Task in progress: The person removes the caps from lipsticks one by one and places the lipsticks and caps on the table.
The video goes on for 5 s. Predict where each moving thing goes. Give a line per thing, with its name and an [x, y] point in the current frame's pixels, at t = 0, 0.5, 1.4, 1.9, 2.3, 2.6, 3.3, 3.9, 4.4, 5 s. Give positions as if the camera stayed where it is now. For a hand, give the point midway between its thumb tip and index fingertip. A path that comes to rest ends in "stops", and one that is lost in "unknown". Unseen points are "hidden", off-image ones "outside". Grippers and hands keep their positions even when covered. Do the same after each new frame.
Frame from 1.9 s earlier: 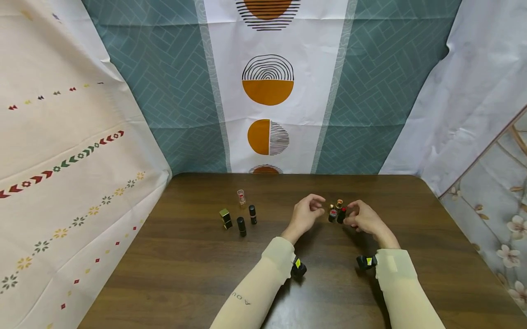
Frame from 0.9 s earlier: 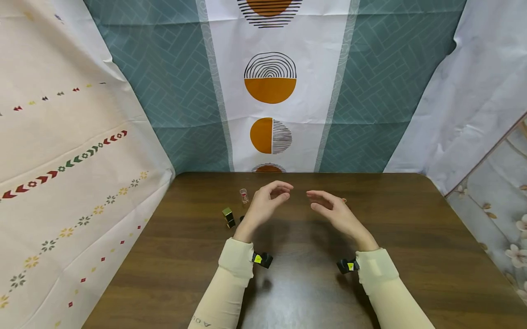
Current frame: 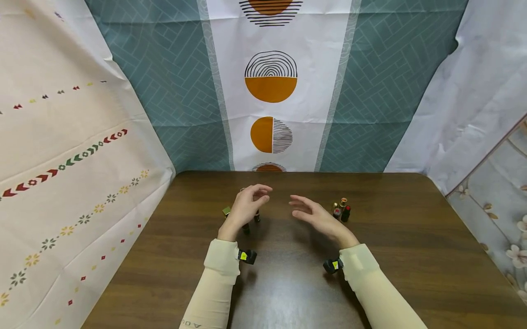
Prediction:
pink lipstick with black base: [257, 218] [257, 218] [257, 218] [263, 220] [269, 214] [270, 217] [280, 216] [284, 217] [285, 216] [288, 213]
black lipstick cap: [255, 208] [255, 208] [255, 208] [258, 206] [264, 203] [268, 202] [279, 201] [283, 202] [281, 197] [283, 197]
left hand: [268, 194] [266, 203] [259, 207] [261, 204] [267, 200] [270, 198] [283, 196] [284, 195] [281, 189] [285, 187]
right hand: [289, 204] [286, 209] [275, 215] [270, 215] [268, 213] [268, 213] [277, 210] [281, 212] [281, 214] [286, 211]

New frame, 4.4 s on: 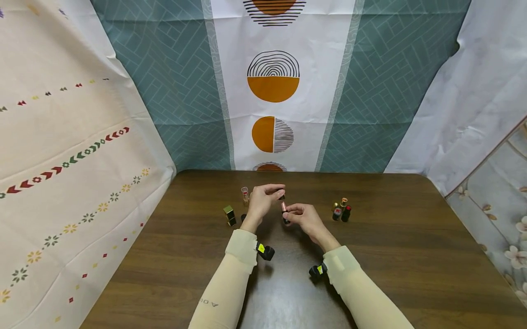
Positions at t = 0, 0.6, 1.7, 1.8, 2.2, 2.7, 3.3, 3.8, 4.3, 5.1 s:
pink lipstick with black base: [286, 215] [289, 212] [323, 200] [325, 199] [334, 199] [347, 205] [355, 223] stops
black lipstick cap: [282, 196] [284, 196] [307, 210] [310, 212] [318, 221] [329, 223] [337, 222] stops
left hand: [282, 188] [286, 186] [309, 205] [312, 207] [322, 216] [333, 220] [339, 222] [342, 225] [343, 227] [336, 224]
right hand: [282, 213] [287, 210] [319, 200] [321, 199] [330, 200] [343, 207] [352, 225] stops

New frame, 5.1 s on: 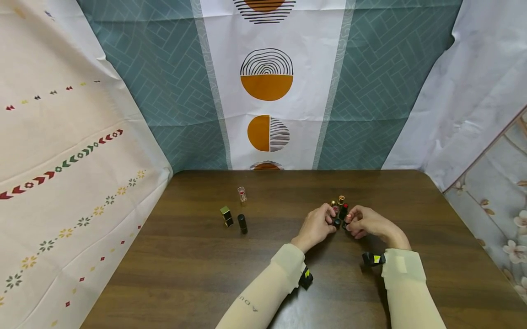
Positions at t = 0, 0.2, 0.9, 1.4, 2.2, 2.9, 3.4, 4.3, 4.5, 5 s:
left hand: [333, 223] [330, 221] [312, 213] [299, 205] [279, 199] [261, 194] [251, 190] [243, 189] stops
right hand: [346, 225] [352, 218] [334, 205] [317, 209] [299, 206] [288, 205] [280, 204] [279, 201] [277, 200] [277, 205]

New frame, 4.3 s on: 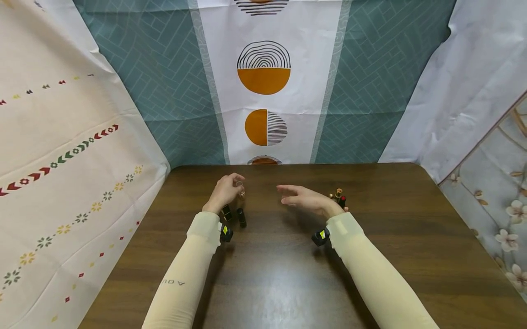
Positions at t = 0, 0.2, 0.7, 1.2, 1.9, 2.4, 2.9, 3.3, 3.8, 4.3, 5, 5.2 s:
rose-gold lipstick: [242, 193] [242, 193] [242, 193] [244, 197] [256, 193] [261, 198] [265, 201] [272, 203] [276, 204] [277, 203] [280, 201] [284, 199]
clear lipstick cap: hidden hidden [240, 185] [241, 189] [252, 184] [259, 188] [264, 190] [271, 192] stops
left hand: [241, 184] [241, 184] [241, 184] [241, 183] [252, 178] [258, 181] [265, 184] [271, 184] [276, 186] [276, 186] [271, 180] [271, 181]
right hand: [277, 194] [275, 194] [276, 199] [266, 200] [261, 196] [261, 195] [263, 201] [268, 201] [272, 204] [273, 204] [278, 204] [282, 201]

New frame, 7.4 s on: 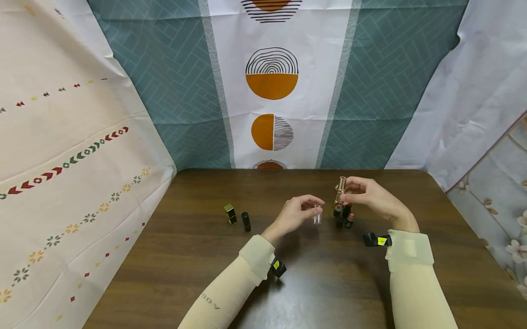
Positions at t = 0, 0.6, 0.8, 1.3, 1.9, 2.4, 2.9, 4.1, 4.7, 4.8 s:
rose-gold lipstick: [341, 188] [349, 214] [354, 218] [360, 231] [360, 232] [358, 231] stops
clear lipstick cap: [317, 217] [328, 232] [332, 234] [338, 238] [343, 235] [343, 232] stops
left hand: [321, 208] [335, 223] [338, 224] [344, 231] [348, 234] [345, 233] [347, 231] [313, 212] [293, 203] [291, 203]
right hand: [338, 195] [349, 220] [353, 226] [358, 235] [357, 238] [356, 237] [354, 235] [343, 199] [315, 203] [312, 202]

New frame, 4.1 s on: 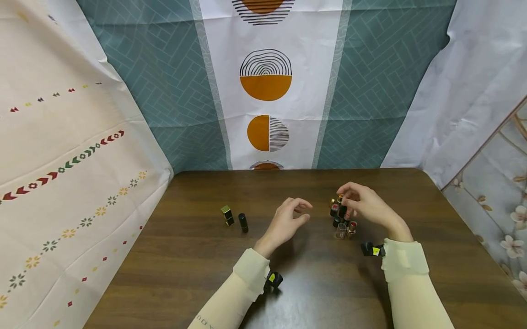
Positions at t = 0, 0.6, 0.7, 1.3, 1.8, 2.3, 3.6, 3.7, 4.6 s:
black cylindrical lipstick: [243, 222] [243, 222] [243, 222] [243, 222] [243, 222] [243, 222] [276, 214] [280, 213] [289, 207]
left hand: [309, 212] [288, 203] [287, 203] [262, 200] [251, 210] [247, 219] [276, 203] [280, 200] [286, 191]
right hand: [339, 198] [311, 203] [308, 202] [294, 201] [285, 208] [281, 213] [278, 215] [279, 216] [285, 210]

